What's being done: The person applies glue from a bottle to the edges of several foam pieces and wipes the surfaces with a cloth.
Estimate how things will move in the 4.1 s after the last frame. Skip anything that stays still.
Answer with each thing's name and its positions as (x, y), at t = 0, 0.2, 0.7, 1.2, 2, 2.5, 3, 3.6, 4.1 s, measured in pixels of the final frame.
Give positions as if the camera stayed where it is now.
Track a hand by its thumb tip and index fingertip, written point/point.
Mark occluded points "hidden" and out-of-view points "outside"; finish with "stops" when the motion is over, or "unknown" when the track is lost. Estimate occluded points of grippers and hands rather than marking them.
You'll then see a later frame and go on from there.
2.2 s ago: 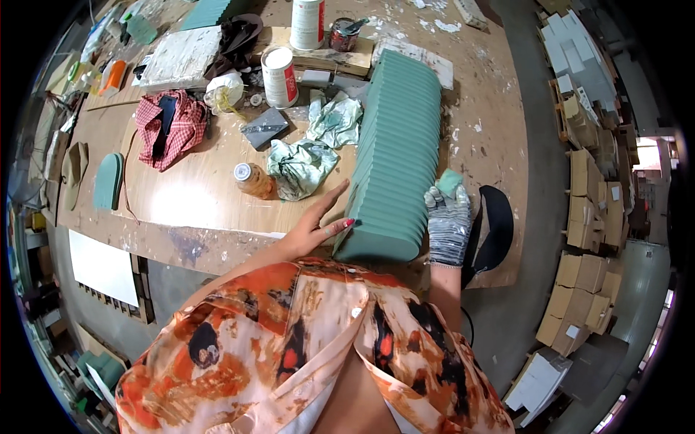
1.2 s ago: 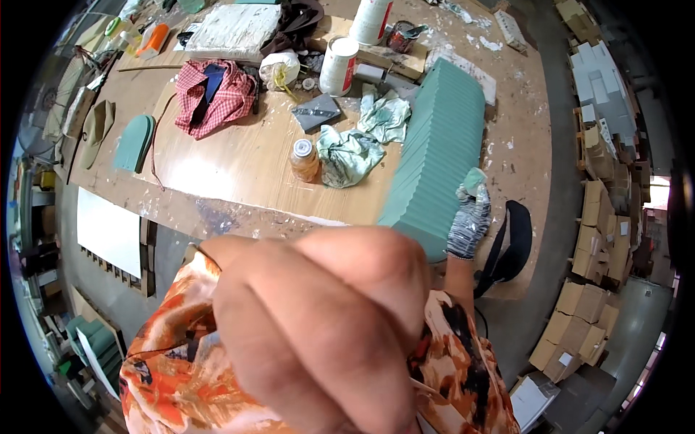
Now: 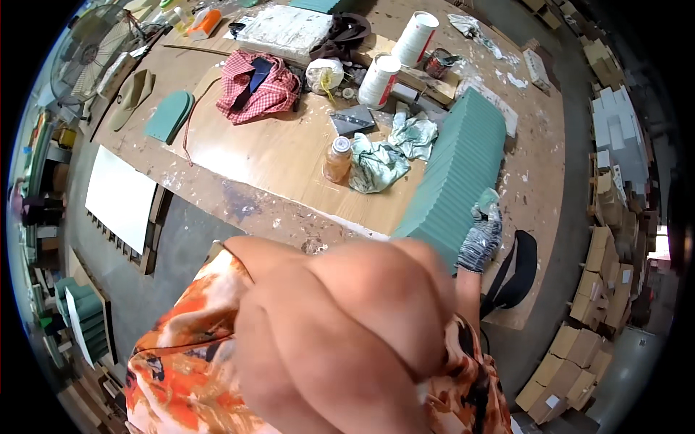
small green-grey sanding pad: (488, 200) (487, 200) (490, 203) (485, 199) (486, 199) (486, 197) (435, 136) hidden hidden
green-stained white cloth: (376, 164) (376, 164) (376, 164) (376, 164) (376, 164) (376, 164) (376, 164) (376, 164) (365, 144)
left hand: outside outside outside outside/(333, 429) outside outside (307, 208)/(322, 189) (308, 118)/(289, 142) (316, 117)/(315, 127)
right hand: (489, 204)/(483, 199) (496, 209)/(490, 203) (494, 208)/(488, 200) (490, 205)/(486, 197) (494, 207)/(488, 198) (492, 215)/(489, 202) (435, 150)/(435, 140) (375, 131)/(382, 119) (373, 156)/(375, 144)

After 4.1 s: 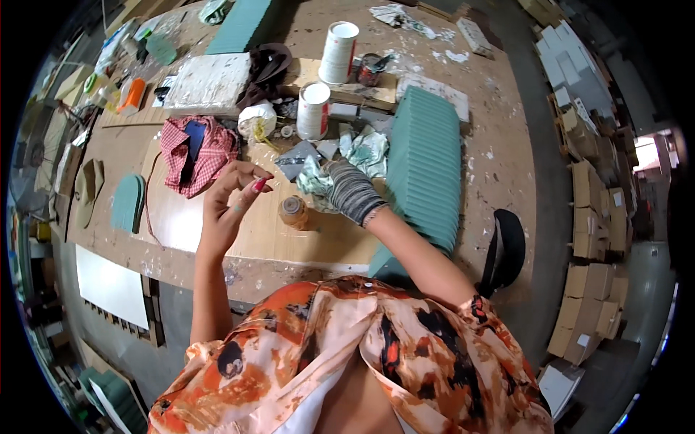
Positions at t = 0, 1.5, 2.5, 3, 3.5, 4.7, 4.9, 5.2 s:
green-stained white cloth: (318, 181) (458, 231) (430, 218) (421, 217) (434, 206) (431, 202) (430, 205) (437, 200)
left hand: (256, 185)/(260, 194) (393, 276)/(382, 210) (376, 267)/(375, 215) (296, 236)/(272, 212) (282, 229)/(257, 198) (295, 224)/(278, 198) (294, 224)/(283, 200) (293, 228)/(281, 204)
right hand: (330, 189)/(329, 175) (453, 226)/(458, 212) (424, 238)/(434, 212) (422, 224)/(423, 201) (434, 215)/(445, 187) (420, 212)/(430, 188) (422, 213)/(424, 192) (429, 212)/(436, 187)

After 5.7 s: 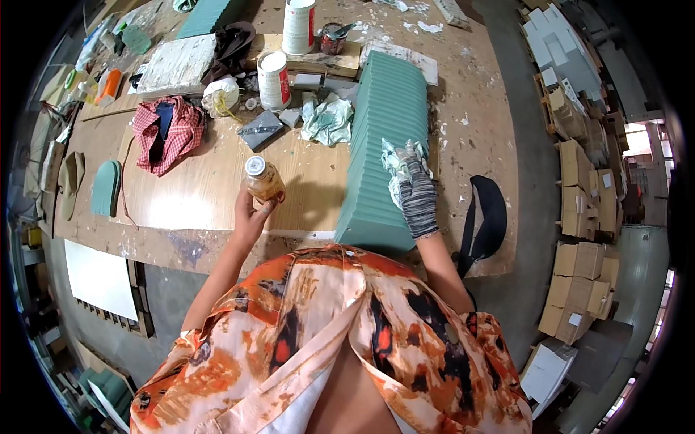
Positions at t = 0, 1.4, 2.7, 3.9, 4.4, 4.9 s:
green-stained white cloth: (399, 165) (404, 171) (399, 169) (393, 168) (400, 169) (402, 179)
plastic bottle of amber glue: (263, 180) (276, 181) (280, 187) (285, 187) (290, 190) (330, 199)
left hand: (271, 201)/(263, 177) (284, 207)/(278, 181) (287, 213)/(281, 184) (295, 213)/(290, 186) (295, 215)/(290, 185) (317, 228)/(323, 182)
right hand: (399, 171)/(398, 151) (403, 176)/(403, 159) (405, 171)/(406, 151) (398, 178)/(389, 156) (397, 182)/(393, 159) (380, 182)/(388, 155)

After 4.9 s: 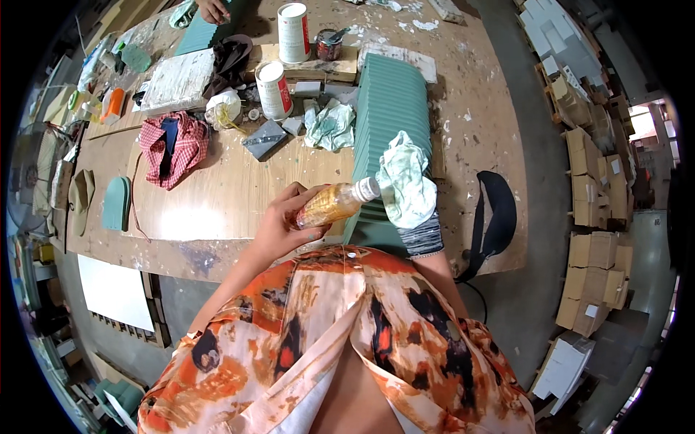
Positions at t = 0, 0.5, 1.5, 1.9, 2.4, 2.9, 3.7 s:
green-stained white cloth: (406, 180) (394, 185) (390, 187) (391, 186) (435, 189) (453, 201) (443, 208)
plastic bottle of amber glue: (333, 204) (341, 206) (339, 207) (341, 206) (272, 179) (238, 176) (244, 182)
left hand: (323, 233)/(327, 188) (322, 231)/(328, 190) (317, 234)/(322, 191) (321, 229)/(321, 191) (280, 198)/(272, 175) (249, 190)/(233, 173) (377, 231)/(360, 173)
right hand: (385, 183)/(390, 156) (374, 202)/(389, 166) (367, 205)/(373, 181) (362, 203)/(372, 180) (448, 177)/(443, 155) (459, 195)/(454, 175) (456, 200)/(454, 184)

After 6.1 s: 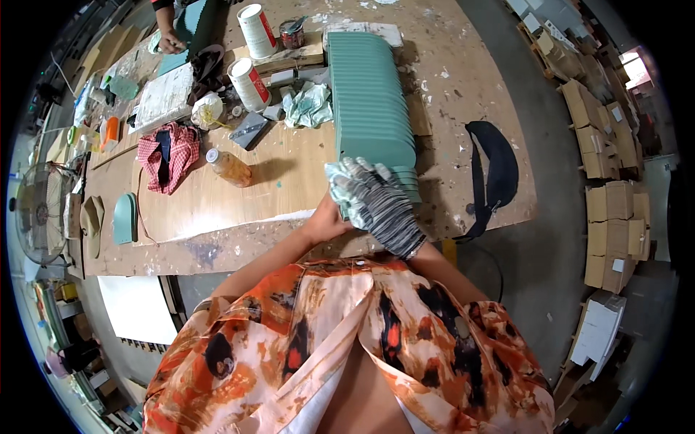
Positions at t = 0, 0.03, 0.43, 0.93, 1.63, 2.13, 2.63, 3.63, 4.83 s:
green-stained white cloth: (346, 187) (349, 185) (341, 177) (347, 179) (407, 175) (414, 183) (413, 180) (418, 182) (356, 183)
small bunch of green foam pieces: (391, 193) (390, 193) (391, 191) (391, 196) (377, 201) (378, 200) (379, 199) (382, 200) (374, 197)
right hand: (354, 201)/(341, 175) (359, 200)/(347, 175) (346, 182)/(342, 161) (347, 184)/(344, 166) (405, 173)/(403, 167) (417, 181)/(419, 169) (413, 182)/(413, 167) (415, 173)/(412, 167) (359, 178)/(366, 165)

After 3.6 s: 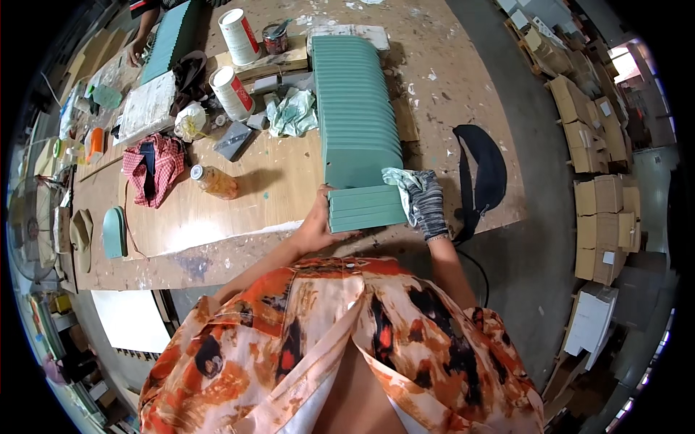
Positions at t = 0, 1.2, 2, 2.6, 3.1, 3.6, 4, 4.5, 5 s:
green-stained white cloth: (405, 188) (342, 193) (355, 180) (393, 185) (327, 185) (410, 210) (409, 218) (393, 165) (299, 175)
small bunch of green foam pieces: (369, 207) (361, 205) (355, 196) (361, 190) (385, 192) (364, 203) stops
left hand: (351, 234)/(338, 192) (354, 231)/(337, 185) (352, 222)/(332, 173) (356, 219)/(323, 166) (352, 226)/(344, 182) (356, 220)/(316, 162) unknown
right hand: (401, 179)/(398, 172) (345, 188)/(352, 173) (353, 187)/(350, 172) (398, 193)/(389, 179) (333, 206)/(318, 185) (417, 198)/(418, 178) (436, 197)/(438, 180) (392, 173)/(388, 153) (306, 182)/(289, 167)

